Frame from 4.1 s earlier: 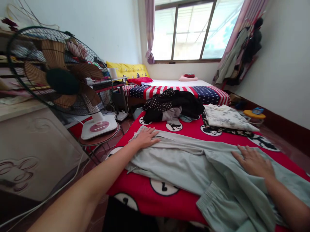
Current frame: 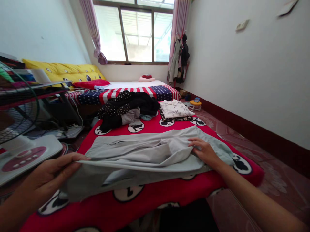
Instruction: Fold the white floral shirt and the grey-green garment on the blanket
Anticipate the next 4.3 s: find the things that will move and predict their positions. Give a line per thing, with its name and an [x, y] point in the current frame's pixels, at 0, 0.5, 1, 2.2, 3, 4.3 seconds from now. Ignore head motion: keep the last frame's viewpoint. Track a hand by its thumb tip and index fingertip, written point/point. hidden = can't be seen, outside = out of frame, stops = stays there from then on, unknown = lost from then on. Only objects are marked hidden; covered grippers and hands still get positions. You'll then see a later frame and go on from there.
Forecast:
grey-green garment: [148, 160] [149, 160] [148, 168] [150, 169] [149, 165] [152, 165]
left hand: [82, 166]/[90, 160] [90, 170]/[94, 171] [94, 194]/[95, 187] unknown
right hand: [193, 149]/[189, 148] [189, 134]/[189, 135] [191, 147]/[189, 146] [189, 140]/[187, 140] [180, 129]/[180, 129] [181, 130]/[179, 128]

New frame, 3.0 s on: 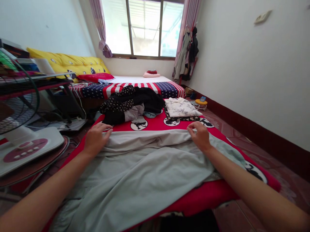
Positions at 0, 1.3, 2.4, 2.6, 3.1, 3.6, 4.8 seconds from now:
grey-green garment: [153, 168] [155, 166] [153, 170] [150, 171] [167, 167] [165, 163] [149, 159]
left hand: [113, 131]/[112, 130] [132, 140]/[132, 136] [126, 189]/[129, 181] [111, 194]/[112, 176] [92, 205]/[93, 200] [87, 164]/[86, 161] [119, 144]/[118, 136]
right hand: [187, 129]/[187, 129] [189, 131]/[186, 129] [189, 156]/[187, 156] [177, 164]/[174, 165] [132, 181]/[127, 170] [149, 156]/[151, 156] [222, 148]/[219, 149]

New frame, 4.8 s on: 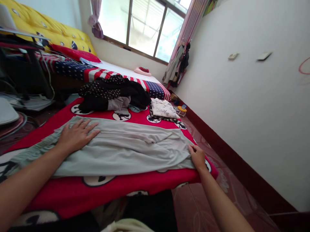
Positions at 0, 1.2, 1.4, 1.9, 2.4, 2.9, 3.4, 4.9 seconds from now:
grey-green garment: [126, 148] [131, 149] [133, 152] [136, 152] [137, 147] [136, 150] [141, 147] [168, 143]
left hand: [97, 130]/[97, 122] [128, 139]/[133, 130] [140, 148]/[148, 137] [143, 149]/[146, 146] [105, 127]/[103, 120] [80, 125]/[74, 118] [92, 122]/[90, 121] [153, 148]/[157, 134]
right hand: [188, 145]/[186, 146] [171, 134]/[173, 132] [172, 135]/[172, 134] [169, 133]/[168, 127] [143, 136]/[141, 134] [134, 143]/[132, 138] [85, 134]/[103, 120] unknown

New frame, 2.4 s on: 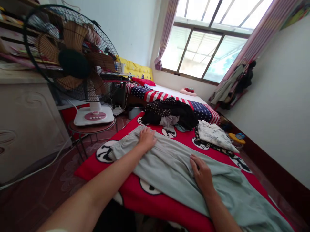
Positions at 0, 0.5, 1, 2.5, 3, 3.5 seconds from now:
grey-green garment: [182, 171] [180, 173] [190, 173] [235, 186] [224, 190] [225, 190]
left hand: [157, 139]/[156, 133] [141, 133]/[138, 127] [154, 135]/[150, 133] [212, 183]/[217, 167] [205, 207]/[213, 194] [210, 196]/[211, 195]
right hand: [191, 161]/[187, 157] [181, 165]/[178, 159] [150, 143]/[159, 134] unknown

